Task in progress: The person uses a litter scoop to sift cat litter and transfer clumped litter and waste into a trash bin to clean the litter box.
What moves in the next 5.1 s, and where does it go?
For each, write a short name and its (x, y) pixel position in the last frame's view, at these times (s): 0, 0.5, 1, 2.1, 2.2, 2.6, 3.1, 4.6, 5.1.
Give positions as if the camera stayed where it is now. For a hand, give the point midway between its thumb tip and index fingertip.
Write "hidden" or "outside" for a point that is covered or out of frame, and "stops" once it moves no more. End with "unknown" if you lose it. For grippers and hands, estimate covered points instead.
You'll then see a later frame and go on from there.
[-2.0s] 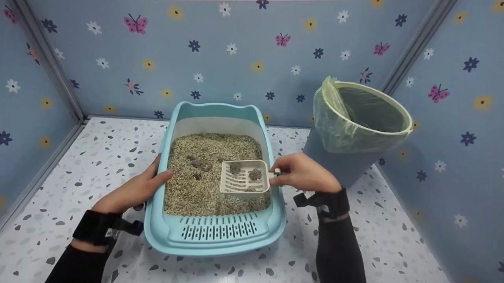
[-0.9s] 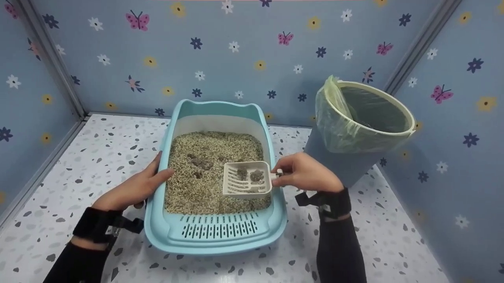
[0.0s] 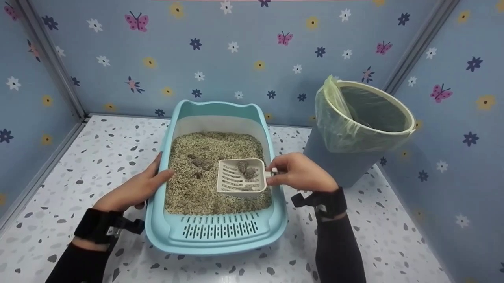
white slotted litter scoop: (243, 176) (240, 174) (245, 170) (266, 142) (271, 137) (292, 114) (320, 98) (368, 99) (362, 100)
small brown litter clumps: (248, 171) (246, 169) (251, 165) (273, 138) (277, 134) (298, 113) (325, 98) (377, 98) (360, 113)
right hand: (260, 177) (259, 176) (263, 171) (289, 146) (294, 141) (315, 121) (339, 107) (379, 109) (380, 105)

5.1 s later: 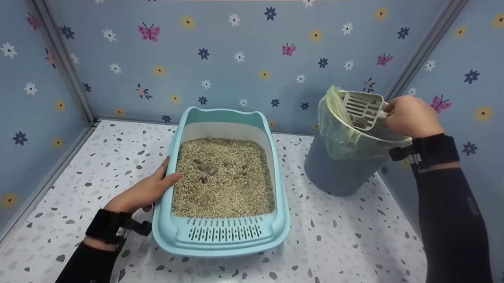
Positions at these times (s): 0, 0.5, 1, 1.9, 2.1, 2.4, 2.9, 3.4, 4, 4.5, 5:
white slotted litter scoop: (363, 109) (360, 109) (360, 105) (307, 110) (288, 120) (268, 135) (259, 163) (260, 172) (257, 176) (247, 174) (239, 173)
right hand: (381, 114) (382, 114) (381, 109) (329, 117) (309, 125) (287, 137) (272, 149) (258, 148) (252, 155) (249, 152) (248, 152)

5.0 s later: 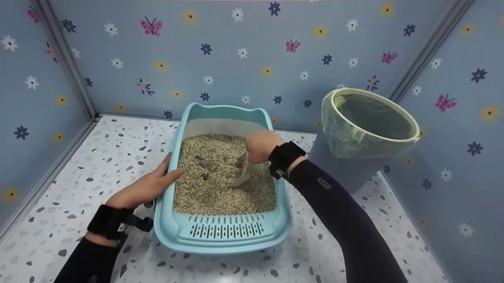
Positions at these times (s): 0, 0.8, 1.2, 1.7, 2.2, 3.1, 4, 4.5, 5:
white slotted litter scoop: (241, 171) (221, 174) (216, 176) (214, 177) (209, 178) (202, 181) stops
oblong and round brown litter clumps: (207, 164) (207, 164) (207, 164) (205, 169) (203, 170) (199, 172) stops
right hand: (250, 150) (232, 163) (226, 168) (227, 168) (225, 170) (218, 174) (218, 173) (219, 174) (215, 181)

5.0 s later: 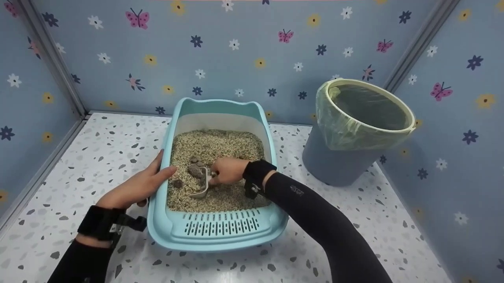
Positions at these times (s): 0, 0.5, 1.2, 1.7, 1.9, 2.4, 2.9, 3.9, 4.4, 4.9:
white slotted litter scoop: (195, 181) (196, 180) (194, 181) (193, 181) (191, 179) (195, 168) (198, 157) (222, 145) (233, 152) (239, 153)
oblong and round brown litter clumps: (194, 171) (196, 171) (196, 171) (196, 170) (196, 167) (203, 159) (209, 148) (235, 138) (245, 144) (251, 147)
right hand: (210, 177) (211, 175) (213, 174) (213, 174) (213, 172) (217, 166) (224, 156) (247, 151) (255, 159) (259, 158)

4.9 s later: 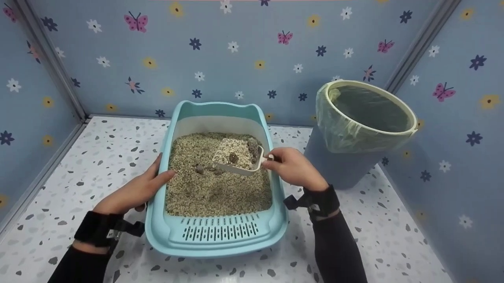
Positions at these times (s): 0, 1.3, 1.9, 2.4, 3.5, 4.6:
white slotted litter scoop: (238, 156) (238, 158) (233, 162) (240, 160) (232, 166) (240, 168)
oblong and round brown litter clumps: (250, 150) (249, 150) (250, 154) (255, 155) (243, 160) (250, 161)

